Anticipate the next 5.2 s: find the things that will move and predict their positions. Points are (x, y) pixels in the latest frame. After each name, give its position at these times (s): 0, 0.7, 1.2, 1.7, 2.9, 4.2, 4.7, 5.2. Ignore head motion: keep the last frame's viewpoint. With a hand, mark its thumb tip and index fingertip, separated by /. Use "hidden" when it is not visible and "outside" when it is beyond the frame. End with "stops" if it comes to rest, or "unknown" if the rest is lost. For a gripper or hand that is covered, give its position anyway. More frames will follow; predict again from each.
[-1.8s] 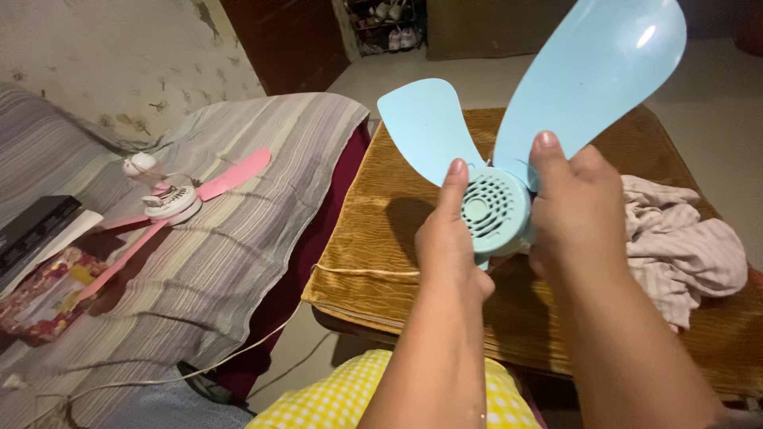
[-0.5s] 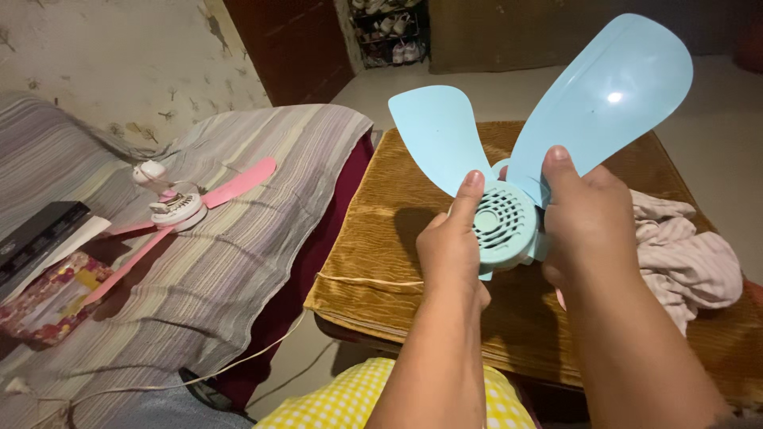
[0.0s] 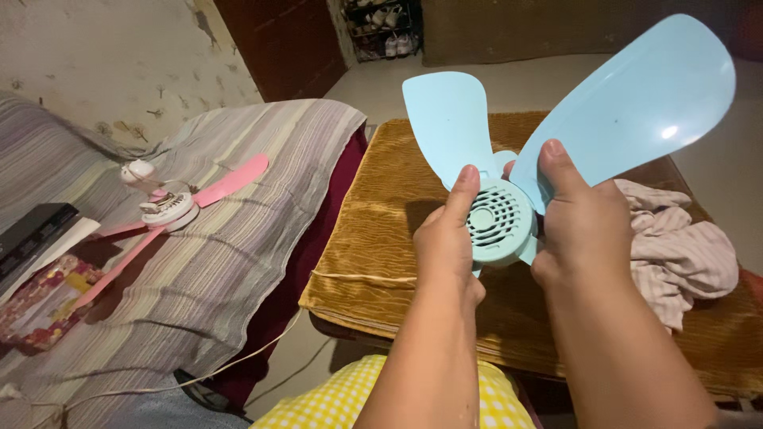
light blue plastic electric fan: (502, 210) (498, 208) (513, 203) (496, 204) (498, 208) (501, 205) (487, 205) (501, 205)
left hand: (467, 170)/(484, 186) (461, 168)/(479, 183) (478, 163)/(489, 180) (456, 169)/(473, 188) (465, 176)/(483, 193) (465, 169)/(480, 180) (448, 173)/(471, 185) (465, 171)/(476, 191)
right hand: (554, 145)/(550, 142) (531, 147)/(522, 152) (574, 138)/(555, 148) (542, 142)/(528, 144) (548, 157)/(534, 157) (544, 142)/(541, 145) (546, 145)/(532, 157) (560, 144)/(542, 145)

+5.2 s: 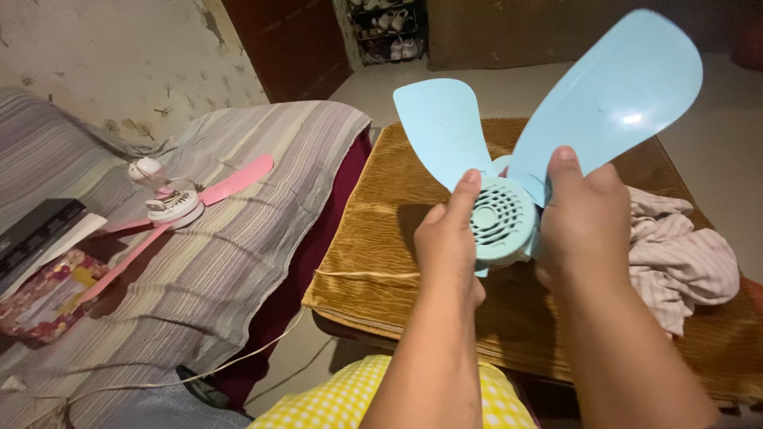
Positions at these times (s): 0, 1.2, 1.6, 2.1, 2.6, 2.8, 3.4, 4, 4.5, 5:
light blue plastic electric fan: (504, 209) (509, 212) (510, 207) (517, 209) (493, 201) (490, 204) (504, 203) (510, 204) (516, 205) (527, 204)
left hand: (470, 174)/(480, 194) (477, 173)/(486, 193) (476, 170)/(483, 190) (480, 171)/(493, 185) (451, 172)/(470, 184) (446, 173)/(469, 185) (463, 169)/(481, 188) (478, 168)/(486, 190) (479, 169)/(493, 186) (487, 167)/(505, 183)
right hand: (564, 149)/(546, 150) (543, 149)/(540, 152) (560, 140)/(543, 150) (563, 144)/(555, 152) (562, 140)/(542, 151) (544, 151)/(530, 149) (567, 143)/(549, 135) (569, 150)/(551, 141) (576, 139)/(557, 133) (575, 143)/(568, 146)

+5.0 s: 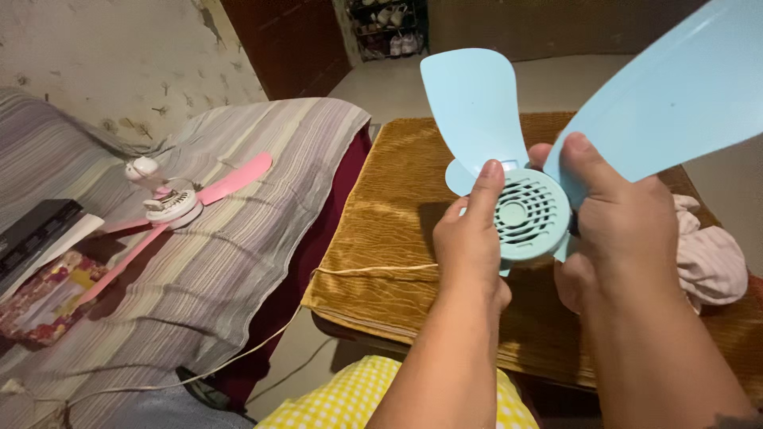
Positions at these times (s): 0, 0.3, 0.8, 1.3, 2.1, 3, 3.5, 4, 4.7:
left hand: (488, 165)/(507, 181) (496, 165)/(511, 180) (487, 169)/(498, 181) (502, 173)/(497, 186) (503, 175)/(498, 182) (493, 171)/(491, 181) (503, 174)/(495, 178) (487, 167)/(489, 177) (496, 167)/(490, 172)
right hand: (579, 140)/(571, 143) (598, 138)/(589, 143) (561, 142)/(531, 144) (574, 151)/(558, 152) (576, 142)/(565, 132) (581, 137)/(545, 146) (549, 154)/(550, 144) (585, 126)/(552, 142) (580, 140)/(573, 147)

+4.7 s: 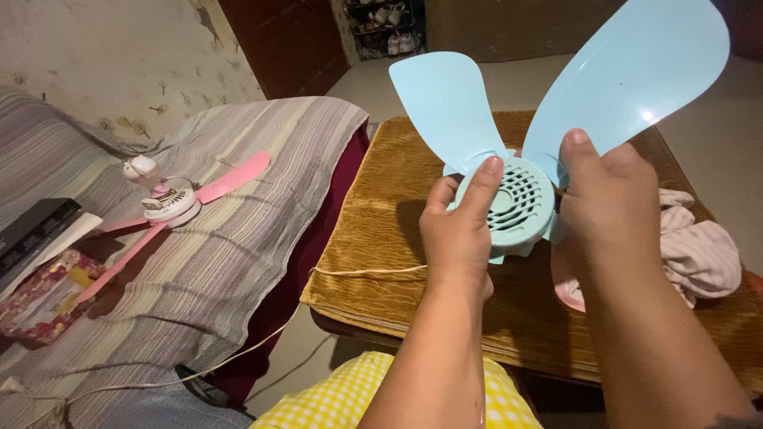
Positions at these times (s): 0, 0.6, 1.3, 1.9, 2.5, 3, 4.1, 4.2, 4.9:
light blue plastic electric fan: (520, 192) (516, 189) (522, 196) (530, 197) (506, 195) (488, 190) (521, 191) (515, 189) (524, 192)
left hand: (491, 161)/(486, 167) (489, 159)/(488, 165) (497, 172)/(491, 178) (498, 165)/(500, 175) (473, 168)/(478, 180) (458, 164)/(466, 171) (489, 158)/(486, 161) (483, 155)/(481, 161) (495, 159)/(498, 161)
right hand: (575, 134)/(568, 141) (586, 119)/(561, 123) (581, 133)/(571, 142) (602, 120)/(571, 136) (571, 126)/(565, 119) (541, 130)/(538, 112) (601, 97)/(589, 92) (600, 101)/(580, 104) (583, 114)/(575, 103)

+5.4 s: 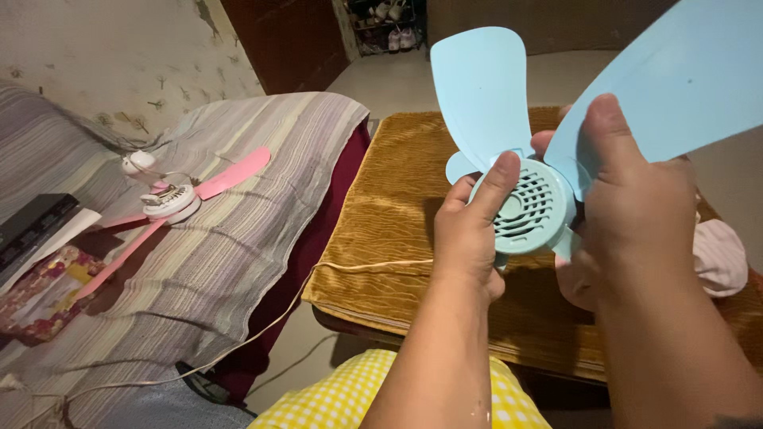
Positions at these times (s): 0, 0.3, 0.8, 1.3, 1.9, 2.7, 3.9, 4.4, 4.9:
light blue plastic electric fan: (534, 195) (537, 193) (515, 191) (520, 190) (519, 193) (523, 198) (516, 198) (512, 196) (510, 209)
left hand: (506, 158)/(510, 166) (503, 159)/(507, 168) (482, 157)/(490, 168) (490, 161)/(494, 165) (494, 164)/(495, 173) (495, 154)/(499, 165) (486, 160)/(490, 173) (480, 158)/(480, 171) (478, 161)/(494, 177)
right hand: (608, 100)/(584, 118) (634, 103)/(592, 120) (566, 127)/(548, 127) (575, 128)/(561, 121) (582, 122)/(551, 122) (605, 107)/(575, 118) (604, 111)/(567, 121) (589, 124)/(556, 134) (562, 141)/(550, 140)

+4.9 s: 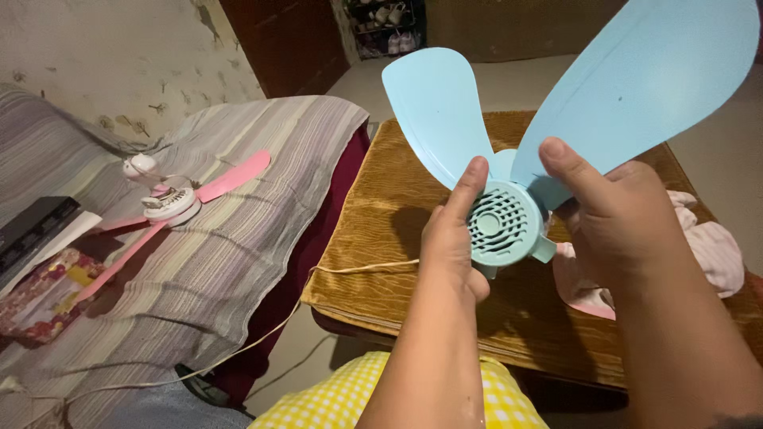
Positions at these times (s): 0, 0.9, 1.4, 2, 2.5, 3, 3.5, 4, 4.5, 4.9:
left hand: (474, 163)/(491, 179) (485, 154)/(493, 171) (488, 163)/(492, 181) (482, 162)/(485, 184) (476, 162)/(483, 185) (465, 162)/(468, 196) (472, 157)/(476, 186) stops
right hand: (556, 144)/(545, 143) (608, 112)/(594, 114) (579, 107)/(572, 121) (571, 119)/(563, 131) (570, 122)/(560, 127) (563, 125)/(552, 137) (579, 116)/(554, 134) (572, 122)/(563, 125) (576, 115)/(564, 115) (599, 127)/(577, 131)

